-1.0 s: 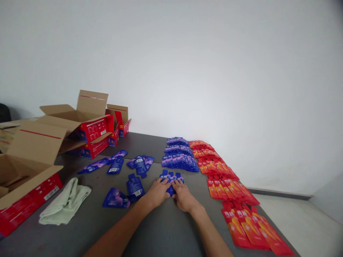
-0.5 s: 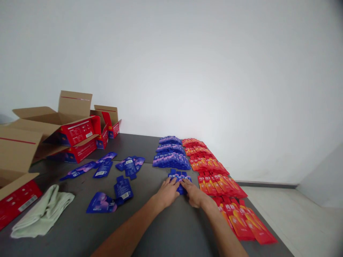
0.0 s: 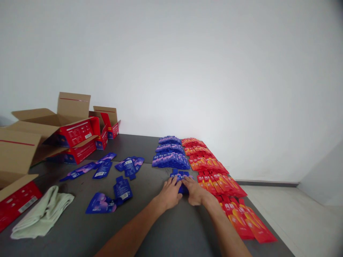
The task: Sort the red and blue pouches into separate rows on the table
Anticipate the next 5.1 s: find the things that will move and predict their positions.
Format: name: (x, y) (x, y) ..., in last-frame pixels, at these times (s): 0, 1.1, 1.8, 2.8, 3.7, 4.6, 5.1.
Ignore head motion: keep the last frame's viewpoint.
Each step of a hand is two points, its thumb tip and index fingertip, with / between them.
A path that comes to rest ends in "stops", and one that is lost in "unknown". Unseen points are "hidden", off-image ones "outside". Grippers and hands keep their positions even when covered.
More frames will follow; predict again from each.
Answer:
blue pouch: (123, 189) (149, 181) (149, 184) (168, 180) stops
blue pouch: (130, 168) (130, 168) (130, 168) (130, 168) (130, 168) (132, 175) (143, 179)
left hand: (181, 195)/(182, 181) (148, 181)/(151, 178) (150, 171)/(148, 178) (165, 182)/(164, 175) (171, 194)/(173, 184) (143, 178)/(142, 178) (142, 182)/(143, 179)
right hand: (192, 199)/(181, 180) (158, 188)/(151, 179) (153, 182)/(155, 187) unknown

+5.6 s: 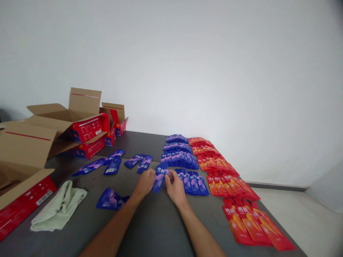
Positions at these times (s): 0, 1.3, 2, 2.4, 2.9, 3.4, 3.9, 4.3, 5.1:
blue pouch: (160, 178) (172, 180) (174, 182) (173, 180) (174, 177) hidden hidden hidden hidden
blue pouch: (145, 163) (145, 163) (145, 163) (145, 163) (143, 163) (155, 175) (156, 179) (156, 174) (159, 176)
left hand: (154, 171)/(156, 177) (170, 182)/(169, 181) (176, 193)/(177, 179) (172, 189)/(175, 176) (154, 175)/(150, 165) (150, 173)/(152, 175) (150, 178)/(154, 172) (149, 175)/(153, 173) (157, 172)/(159, 176)
right hand: (168, 176)/(167, 171) (183, 190)/(182, 175) (182, 194)/(179, 179) (178, 186)/(176, 175) (163, 184)/(159, 171) (164, 183)/(160, 174) (167, 180)/(164, 171) (165, 176)/(163, 175) (166, 176)/(163, 178)

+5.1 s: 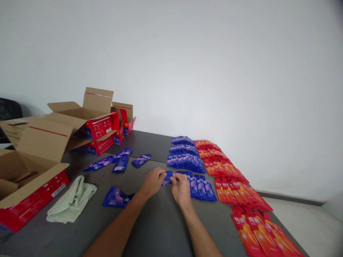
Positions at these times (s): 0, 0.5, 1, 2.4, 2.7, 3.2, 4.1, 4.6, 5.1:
blue pouch: (168, 178) (171, 177) (170, 169) (176, 182) (176, 183) (173, 181) (173, 181) hidden hidden
blue pouch: (117, 198) (117, 198) (117, 198) (117, 198) (117, 198) (117, 198) (149, 192) (164, 188) (167, 184)
left hand: (165, 173)/(167, 177) (167, 174)/(168, 178) (165, 172)/(162, 180) (169, 180)/(171, 175) (170, 180)/(171, 182) (162, 185)/(165, 184) (155, 175)/(157, 173) (164, 171)/(162, 168) (162, 170)/(161, 177)
right hand: (174, 178)/(171, 180) (174, 178)/(173, 173) (176, 174)/(178, 179) (183, 190)/(180, 179) (181, 192)/(179, 180) (172, 184)/(166, 180) (164, 183)/(160, 184) (165, 183)/(167, 187) (168, 180)/(172, 184)

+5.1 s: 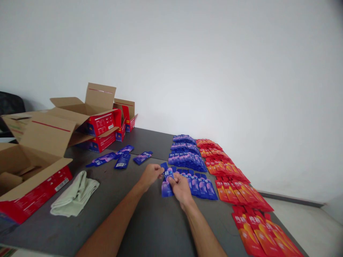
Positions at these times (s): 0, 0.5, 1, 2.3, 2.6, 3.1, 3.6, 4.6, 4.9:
blue pouch: (168, 181) (168, 180) (168, 183) (161, 184) (166, 181) (168, 179) (176, 179) (172, 179) (172, 179)
left hand: (164, 168)/(162, 174) (168, 172)/(166, 175) (170, 173)/(167, 177) (163, 164)/(160, 173) (167, 167)/(164, 176) (165, 167)/(163, 176) (178, 178)/(176, 181) (201, 185)/(199, 188) (199, 186)/(199, 185)
right hand: (170, 178)/(173, 182) (171, 176)/(174, 182) (172, 173)/(170, 182) (169, 175)/(168, 187) (174, 173)/(169, 182) (175, 172)/(171, 181) (185, 171)/(183, 172) (208, 189)/(203, 187) (207, 190)/(203, 183)

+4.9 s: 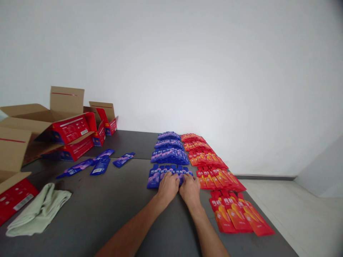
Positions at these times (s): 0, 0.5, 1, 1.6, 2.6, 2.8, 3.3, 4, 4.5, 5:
blue pouch: (123, 160) (123, 160) (122, 160) (131, 172) (143, 173) (147, 172) (145, 172) (136, 169) (140, 169) (141, 170)
left hand: (177, 178)/(178, 178) (146, 177)/(149, 172) (123, 168)/(123, 160) (125, 170)/(124, 170) (138, 175)/(138, 173) (142, 174)/(143, 173) (142, 171)/(142, 171) (131, 163)/(138, 164) (142, 174)/(143, 170) (136, 166)/(134, 164)
right hand: (185, 181)/(183, 175) (154, 176)/(151, 167) (131, 175)/(130, 166) (134, 179)/(132, 173) (144, 172)/(147, 178) (148, 170)/(150, 175) (145, 170)/(146, 173) (139, 177)/(140, 176) (141, 176)/(142, 183) (141, 177)/(143, 186)

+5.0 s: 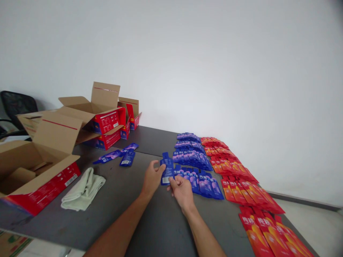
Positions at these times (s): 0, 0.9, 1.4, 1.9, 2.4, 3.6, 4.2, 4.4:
blue pouch: (167, 170) (179, 174) (198, 179) (198, 180) (198, 180) hidden hidden hidden
blue pouch: (128, 158) (128, 158) (128, 158) (128, 158) (128, 158) (127, 158) (152, 166) (154, 166)
left hand: (166, 166)/(161, 163) (180, 173)/(175, 167) (197, 187)/(195, 177) (197, 194)/(200, 183) (196, 194)/(197, 181) (133, 165)/(133, 159) (154, 171)/(153, 168) (156, 171)/(156, 172)
right hand: (170, 177)/(172, 187) (182, 189)/(186, 172) (203, 192)/(203, 182) (205, 195)/(204, 183) (203, 194)/(203, 180) (154, 175)/(154, 164) (167, 178)/(165, 172) (169, 178)/(165, 174)

